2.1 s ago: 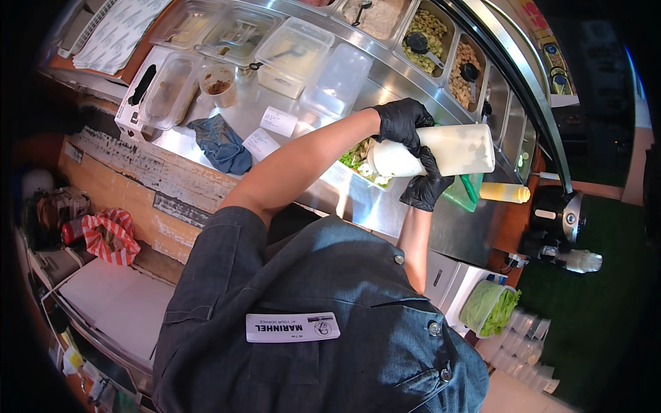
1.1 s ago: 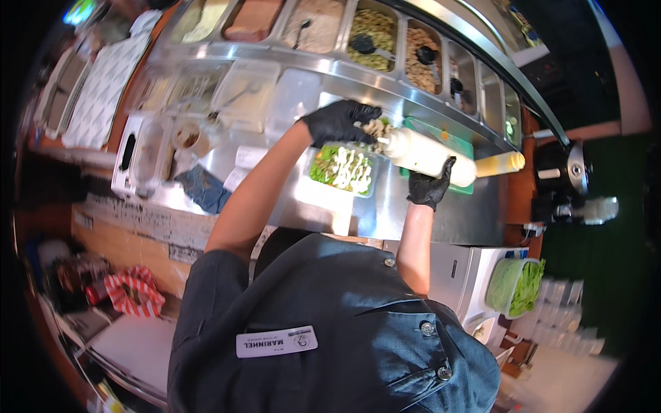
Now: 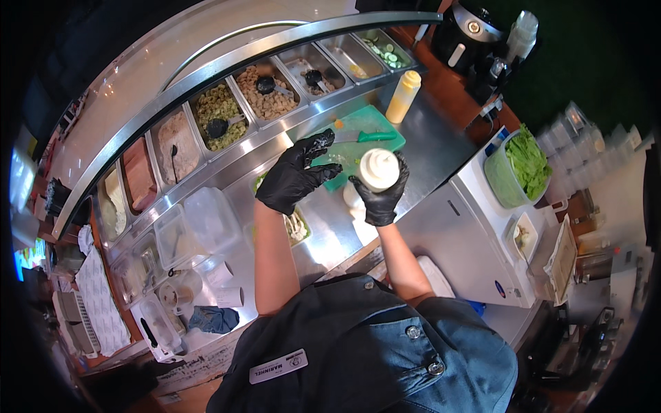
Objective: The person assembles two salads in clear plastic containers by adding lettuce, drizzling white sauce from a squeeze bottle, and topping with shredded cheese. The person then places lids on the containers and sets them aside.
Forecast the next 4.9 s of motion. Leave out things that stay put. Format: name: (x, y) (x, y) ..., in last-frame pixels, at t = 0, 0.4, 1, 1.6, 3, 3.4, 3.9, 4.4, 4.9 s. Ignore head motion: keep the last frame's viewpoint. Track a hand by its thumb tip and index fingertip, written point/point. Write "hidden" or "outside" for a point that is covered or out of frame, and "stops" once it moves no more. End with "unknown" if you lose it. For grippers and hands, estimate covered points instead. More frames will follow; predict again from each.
large squeeze bottle of white sauce: (372, 182) (357, 191) (374, 184) (360, 193) (358, 183) (362, 184) (369, 167) (373, 174) (373, 174)
white nozzle cap of the squeeze bottle: (379, 167) (361, 176) (377, 169) (362, 178) (360, 172) (366, 172) (376, 154) (326, 137) (213, 262)
left hand: (339, 172)/(330, 134) (364, 197)/(366, 152) (396, 186)/(369, 147) (372, 188)/(376, 136) (373, 164)/(348, 144) (362, 185)/(375, 156) (392, 159)/(364, 145) (283, 122)/(334, 117) (171, 278)/(214, 233)
right hand: (352, 179)/(397, 157) (341, 204)/(369, 160) (357, 180)/(386, 156) (341, 192)/(361, 164) (339, 184)/(371, 155) (342, 188)/(376, 155) (366, 173)/(373, 160) (370, 193)/(409, 158) (317, 231)/(335, 172)

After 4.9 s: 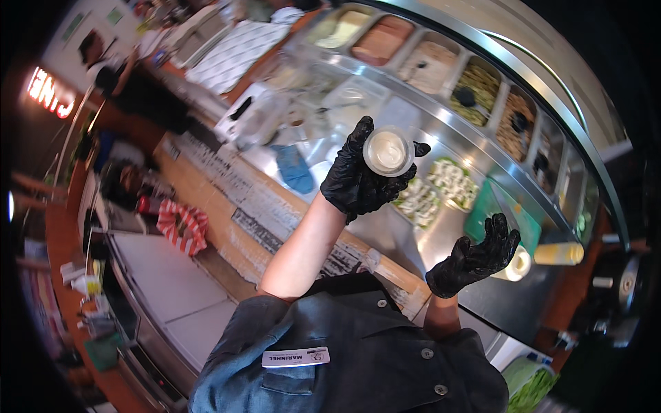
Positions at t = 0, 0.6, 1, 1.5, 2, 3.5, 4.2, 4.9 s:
white nozzle cap of the squeeze bottle: (388, 152) (148, 226) (177, 217) (267, 196) (432, 162) (446, 171) (434, 191) (149, 197)
left hand: (350, 114)/(416, 142) (134, 228)/(147, 212) (169, 215)/(181, 208) (308, 237)/(316, 234) (350, 171)/(363, 170) (279, 204)/(288, 201) (280, 208)/(288, 205) (138, 266)/(140, 263)
right hand: (463, 241)/(511, 232) (231, 232)/(224, 209) (176, 234)/(157, 208) (280, 262)/(279, 241) (415, 172)/(436, 144) (440, 179)/(453, 159) (422, 190)/(445, 176) (145, 187)/(146, 190)

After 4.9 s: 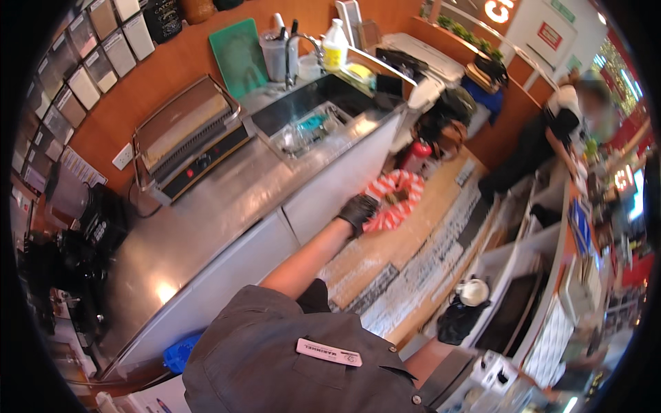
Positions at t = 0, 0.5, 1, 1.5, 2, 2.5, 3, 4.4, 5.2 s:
white nozzle cap of the squeeze bottle: (473, 292) (374, 127) (316, 104) (313, 117) (315, 115) (305, 113) (314, 111) (316, 122) (321, 119)
left hand: (374, 200)/(378, 204) (305, 81)/(291, 84) (297, 108)/(292, 113) (306, 121)/(301, 118) (312, 119)/(308, 115) (310, 115)/(308, 111) (310, 113)/(308, 112) (315, 123)/(313, 122) (317, 122)/(316, 120)
right hand: (489, 304)/(481, 283) (375, 128)/(376, 118) (309, 107)/(316, 98) (310, 123)/(314, 111) (312, 120)/(315, 107) (312, 118)/(315, 105) (313, 118)/(315, 103) (323, 109)/(322, 111) (325, 108)/(323, 107)

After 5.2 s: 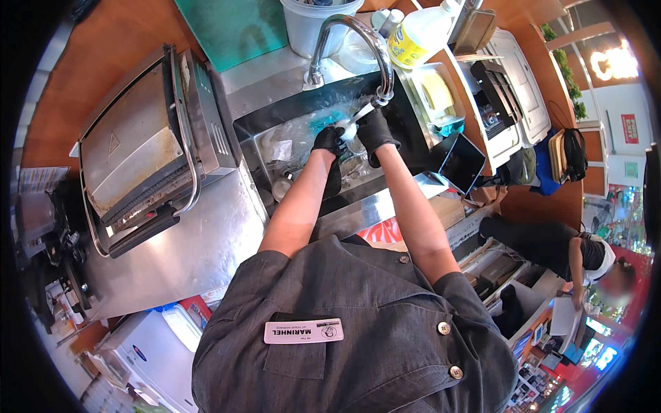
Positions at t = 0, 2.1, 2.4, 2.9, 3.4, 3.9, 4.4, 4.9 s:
white nozzle cap of the squeeze bottle: (347, 131) (408, 144) (401, 140) (390, 131) (344, 124) (344, 130) (349, 129) (348, 125)
left hand: (342, 127)/(342, 121) (371, 133)/(385, 130) (350, 126)/(360, 122) (359, 102)/(366, 103) (325, 129)/(327, 121) (330, 130)/(333, 129) (336, 125)/(338, 121) (334, 119)/(338, 121)
right hand: (359, 124)/(358, 118) (426, 141)/(404, 128) (415, 139)/(396, 128) (407, 129)/(395, 119) (353, 115)/(342, 113) (334, 136)/(349, 110) (340, 134)/(352, 113) (342, 132)/(351, 115)

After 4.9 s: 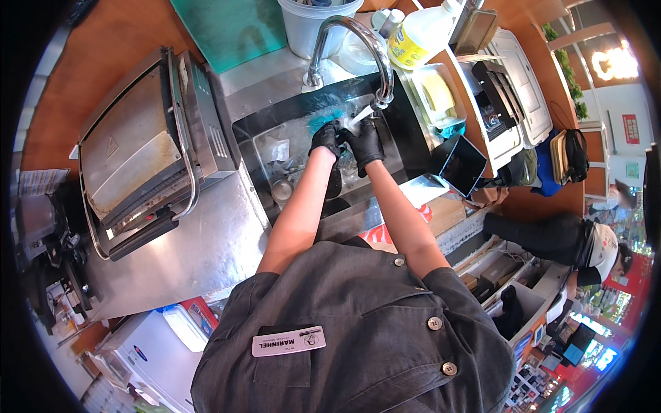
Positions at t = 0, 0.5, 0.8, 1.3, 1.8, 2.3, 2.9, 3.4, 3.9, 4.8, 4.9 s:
white nozzle cap of the squeeze bottle: (348, 126) (338, 128) (371, 123) (360, 144) (360, 144) (360, 144) (365, 145) (377, 147) (356, 153) (207, 317) (190, 337)
left hand: (334, 120)/(338, 122) (318, 112)/(322, 117) (347, 114)/(351, 115) (314, 116)/(312, 106) (315, 110)/(317, 104) (356, 126)/(350, 124) (306, 96)/(305, 92) (338, 96)/(328, 93) (323, 173)/(318, 157) (288, 228)/(281, 199) (244, 290)/(230, 284)
right hand: (341, 133)/(351, 116) (329, 135)/(335, 122) (364, 127)/(376, 118) (372, 129)/(381, 120) (377, 146)/(379, 125) (373, 162)/(381, 142) (374, 135)/(367, 132) (385, 140)/(377, 127) (351, 158)/(353, 135) (326, 132)/(318, 109) (283, 162)/(276, 132)

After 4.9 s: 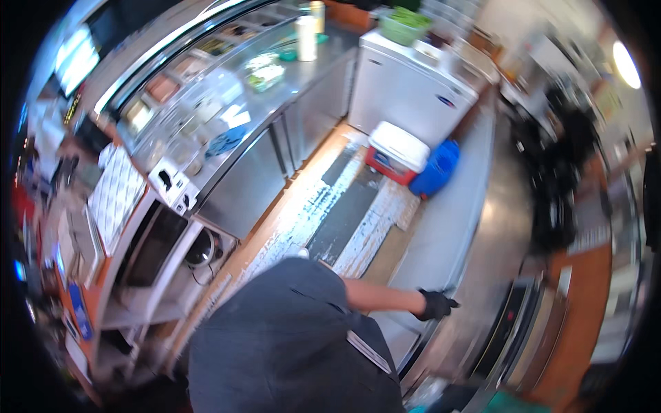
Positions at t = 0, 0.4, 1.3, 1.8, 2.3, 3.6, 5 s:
large squeeze bottle of white sauce: (307, 38) (307, 38) (308, 36) (310, 33) (308, 36) (304, 8) (268, 32)
white nozzle cap of the squeeze bottle: (460, 240) (464, 153) (308, 25) (309, 23) (308, 29) (328, 18) (265, 60)
left hand: (427, 316)/(438, 310) (319, 99)/(305, 74) (318, 35)/(302, 23) (319, 29)/(309, 21) (316, 30)/(303, 24) (318, 14)/(320, 2) (264, 44)/(251, 36)
right hand: (456, 412)/outside (471, 150)/(465, 144) (314, 20)/(301, 20) (309, 20)/(295, 16) (308, 25)/(295, 20) (303, 0)/(295, 6) (268, 36)/(268, 23)

